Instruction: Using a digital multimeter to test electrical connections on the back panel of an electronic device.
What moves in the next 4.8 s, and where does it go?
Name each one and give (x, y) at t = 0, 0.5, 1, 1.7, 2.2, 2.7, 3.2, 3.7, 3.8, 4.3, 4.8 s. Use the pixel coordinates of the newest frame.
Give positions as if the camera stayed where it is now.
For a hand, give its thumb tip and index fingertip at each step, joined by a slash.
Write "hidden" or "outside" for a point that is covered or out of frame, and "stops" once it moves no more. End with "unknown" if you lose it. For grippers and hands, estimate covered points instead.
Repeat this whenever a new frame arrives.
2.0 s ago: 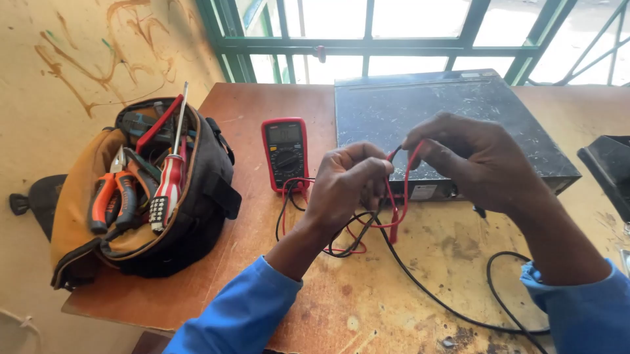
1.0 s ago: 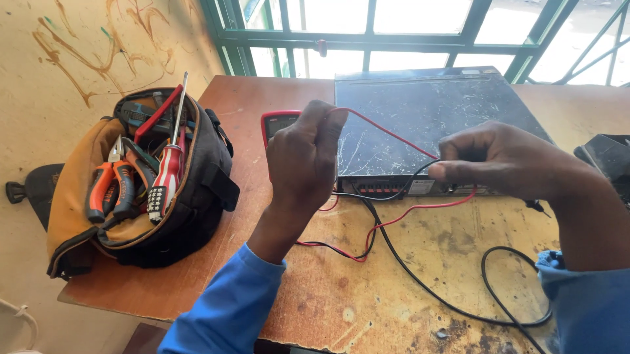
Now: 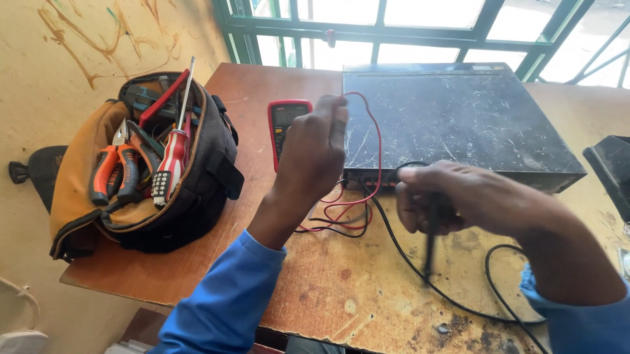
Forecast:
red multimeter test probe with lead: (344, 162) (404, 179) (388, 168) (381, 245) (288, 113) (380, 176) (388, 189) (390, 196) (413, 182) (404, 240) (390, 234)
black multimeter test probe with lead: (431, 241) (415, 151) (400, 136) (447, 205) (561, 186) (437, 192) (439, 194) (434, 215) (445, 205) (395, 195) (391, 201)
left hand: (342, 109)/(348, 104) (408, 182)/(414, 143) (381, 139)/(383, 122) (397, 210)/(439, 191) (260, 99)/(268, 76) (403, 178)/(405, 174) (411, 191)/(416, 177) (403, 189)/(411, 167) (392, 190)/(389, 132) (362, 200)/(368, 151) (363, 197)/(365, 157)
right hand: (407, 174)/(411, 225) (417, 129)/(409, 162) (423, 136)/(395, 152) (452, 130)/(426, 162) (546, 93)/(510, 124) (432, 153)/(405, 198) (420, 160)/(413, 197) (422, 156)/(410, 176) (447, 142)/(425, 160) (384, 207)/(385, 207) (374, 209)/(377, 203)

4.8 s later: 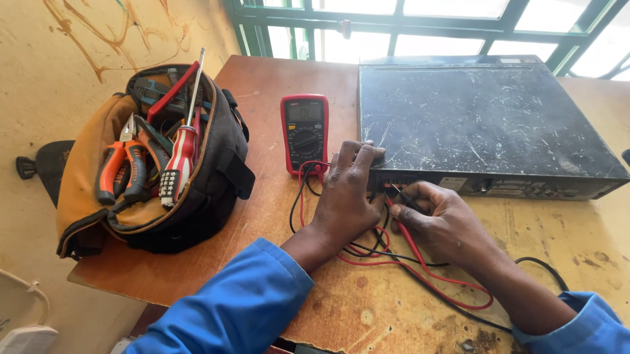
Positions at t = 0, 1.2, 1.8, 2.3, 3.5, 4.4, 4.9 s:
red multimeter test probe with lead: (408, 237) hidden (403, 247) (402, 250) (405, 225) (476, 183) (461, 212)
black multimeter test probe with lead: (409, 202) (410, 219) (410, 237) (402, 239) (399, 221) (399, 221) (406, 229)
left hand: (379, 197)/(383, 155) (385, 197)/(383, 155) (377, 197)/(380, 156) (376, 197)/(381, 157) (374, 192)/(381, 160) (381, 200)/(380, 159) (395, 233)/(384, 211)
right hand: (391, 210)/(393, 203) (393, 227)/(413, 222) (397, 216)/(395, 213) (392, 209)/(393, 206) (405, 201)/(415, 219) (484, 187)/(480, 160) (466, 216)/(468, 208)

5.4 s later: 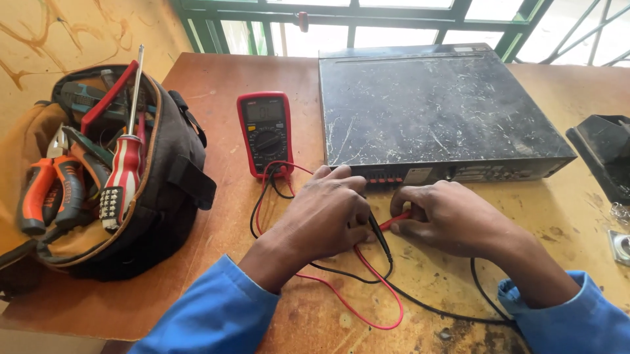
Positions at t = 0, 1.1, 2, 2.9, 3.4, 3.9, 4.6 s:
red multimeter test probe with lead: (396, 219) (369, 243) (377, 236) (381, 232) hidden hidden (381, 228)
black multimeter test probe with lead: (378, 231) (384, 227) hidden (381, 238) (381, 247) (375, 230) (365, 207)
left hand: (367, 237)/(364, 231) (375, 227)/(379, 225) (377, 233)/(377, 216) (367, 243)/(356, 240) (369, 244)/(356, 237) (365, 247)/(356, 235) (363, 244)/(356, 243)
right hand: (395, 228)/(394, 215) (381, 238)/(395, 246) (379, 248)/(390, 246) (378, 215)/(381, 229) (380, 226)/(382, 215) (373, 223)/(382, 225) (369, 234)/(379, 225)

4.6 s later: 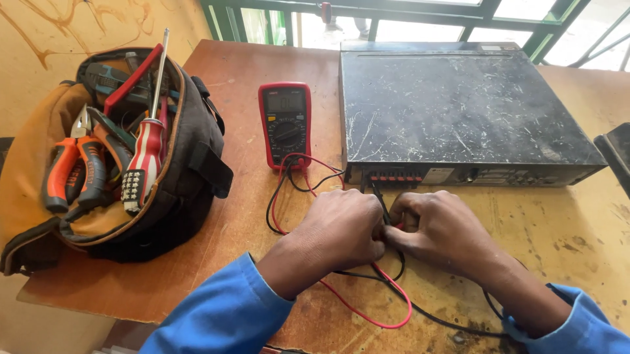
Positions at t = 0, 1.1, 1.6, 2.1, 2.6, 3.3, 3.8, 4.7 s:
red multimeter test probe with lead: (397, 226) (361, 216) (340, 140) (330, 153) (321, 164) hidden hidden hidden
left hand: (378, 241)/(371, 239) (331, 204)/(333, 203) (308, 122)/(325, 102) (319, 137)/(351, 131) (353, 161)/(360, 146) (363, 189)/(366, 133) (365, 185)/(365, 134) (476, 212)/(472, 191)
right hand: (384, 231)/(394, 223) (379, 213)/(386, 226) (363, 229)/(388, 235) (372, 224)/(386, 232) (373, 225)/(382, 222) (374, 223)/(381, 218) (370, 223)/(379, 219) (380, 208)/(376, 204)

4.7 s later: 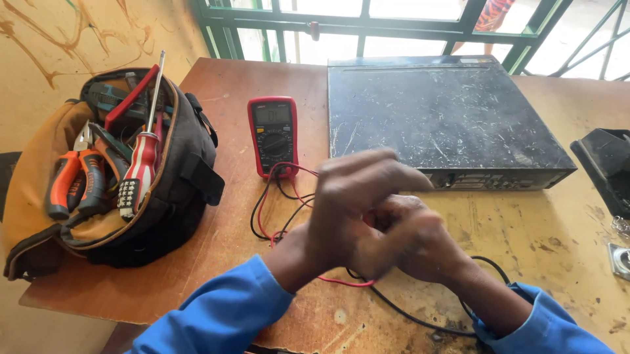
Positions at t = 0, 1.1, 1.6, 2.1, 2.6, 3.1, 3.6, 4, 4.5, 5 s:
left hand: (427, 213)/(426, 195) (387, 192)/(386, 162) (373, 193)/(388, 165) (377, 192)/(389, 157) (388, 192)/(389, 161) stops
right hand: (358, 214)/(355, 210) (411, 187)/(408, 177) (415, 177)/(411, 177) (409, 186)/(408, 178) (404, 189)/(398, 176) (404, 189)/(395, 177) (407, 188)/(402, 177) (408, 186)/(402, 178) (408, 186)/(402, 179) (414, 181)/(407, 181)

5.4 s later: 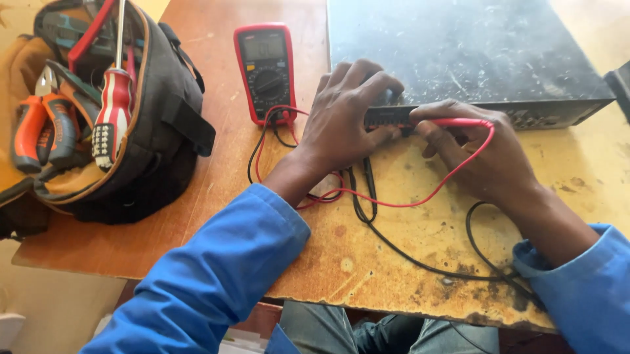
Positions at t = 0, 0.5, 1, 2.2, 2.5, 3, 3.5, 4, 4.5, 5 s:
red multimeter test probe with lead: (451, 122) (448, 124) (448, 124) outside outside (564, 116) (562, 114) (551, 115) (561, 114) (565, 117)
left hand: (395, 135)/(397, 99) (393, 134)/(400, 89) (392, 136)/(400, 89) (374, 112)/(382, 74) (370, 110)/(378, 69) (371, 107)/(375, 66) (366, 121)/(369, 68) (376, 119)/(369, 66) (382, 115)/(373, 72) (247, 44)/(226, 21)
right hand: (422, 130)/(414, 117) (420, 127)/(412, 113) (418, 123)/(413, 115) (608, 75)/(597, 62) (585, 79)/(570, 81) (518, 113)/(515, 107) (512, 112)/(511, 105) (512, 108)/(507, 105) (518, 103)/(514, 102) (517, 110)/(517, 106)

